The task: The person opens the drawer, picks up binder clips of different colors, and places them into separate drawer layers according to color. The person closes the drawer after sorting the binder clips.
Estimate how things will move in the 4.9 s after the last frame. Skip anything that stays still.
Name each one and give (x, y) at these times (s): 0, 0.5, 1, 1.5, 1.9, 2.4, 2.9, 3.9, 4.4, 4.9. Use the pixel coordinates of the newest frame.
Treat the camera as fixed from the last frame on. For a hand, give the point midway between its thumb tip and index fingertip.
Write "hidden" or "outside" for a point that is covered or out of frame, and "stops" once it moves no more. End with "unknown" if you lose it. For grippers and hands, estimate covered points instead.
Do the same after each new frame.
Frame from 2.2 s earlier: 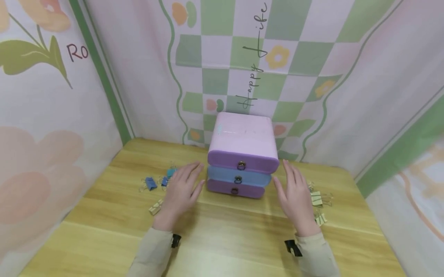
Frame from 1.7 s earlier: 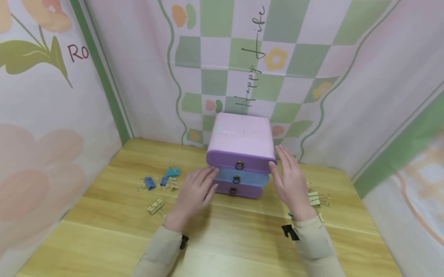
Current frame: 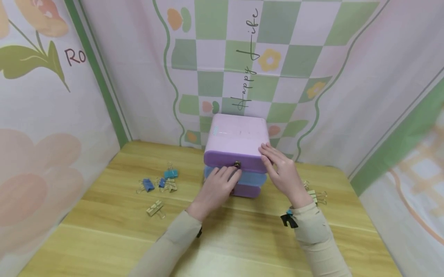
purple top drawer with ring pull: (237, 162) (237, 162) (237, 162) (236, 164) (237, 168) (237, 173) (237, 178) stops
left hand: (246, 174) (244, 170) (245, 170) (246, 174) (245, 177) (244, 182) (244, 188) (244, 193) (245, 192) (242, 197)

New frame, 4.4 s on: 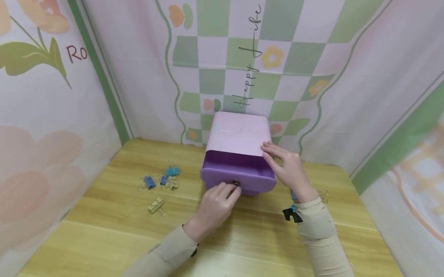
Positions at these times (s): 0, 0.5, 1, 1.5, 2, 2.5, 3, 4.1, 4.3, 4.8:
left hand: (247, 190) (244, 195) (223, 191) (193, 165) (186, 156) (185, 154) (182, 157) (182, 165) (180, 162) (180, 160)

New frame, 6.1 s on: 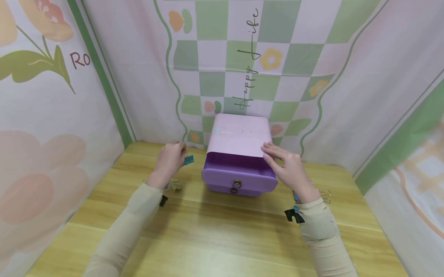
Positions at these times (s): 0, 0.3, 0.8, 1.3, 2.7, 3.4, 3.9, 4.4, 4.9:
large teal binder clip: (189, 160) (191, 157) (196, 152) (205, 151) (219, 161) (218, 164) stops
left hand: (194, 151) (197, 148) (201, 144) (210, 143) (234, 152) (235, 160) (233, 160) (233, 160) (231, 157)

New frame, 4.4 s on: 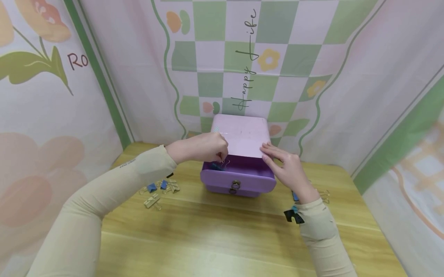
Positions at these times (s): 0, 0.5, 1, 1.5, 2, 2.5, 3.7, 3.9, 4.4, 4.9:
left hand: (231, 160) (229, 158) (230, 159) (234, 161) (231, 160) (226, 152) unknown

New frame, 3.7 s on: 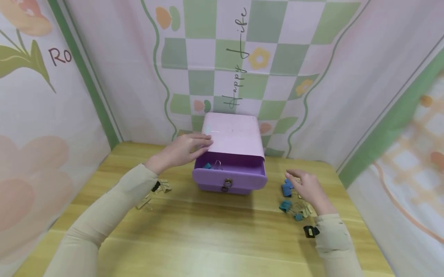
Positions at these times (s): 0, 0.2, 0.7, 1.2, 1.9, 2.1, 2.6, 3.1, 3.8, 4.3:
large teal binder clip: (285, 206) (285, 206) (285, 206) (285, 206) (284, 206) (284, 206) (284, 207) (285, 205) (285, 193) (284, 184)
right hand: (295, 172) (296, 177) (294, 192) (297, 205) (298, 207) (297, 207) (296, 204) (296, 201) (298, 189) (299, 180)

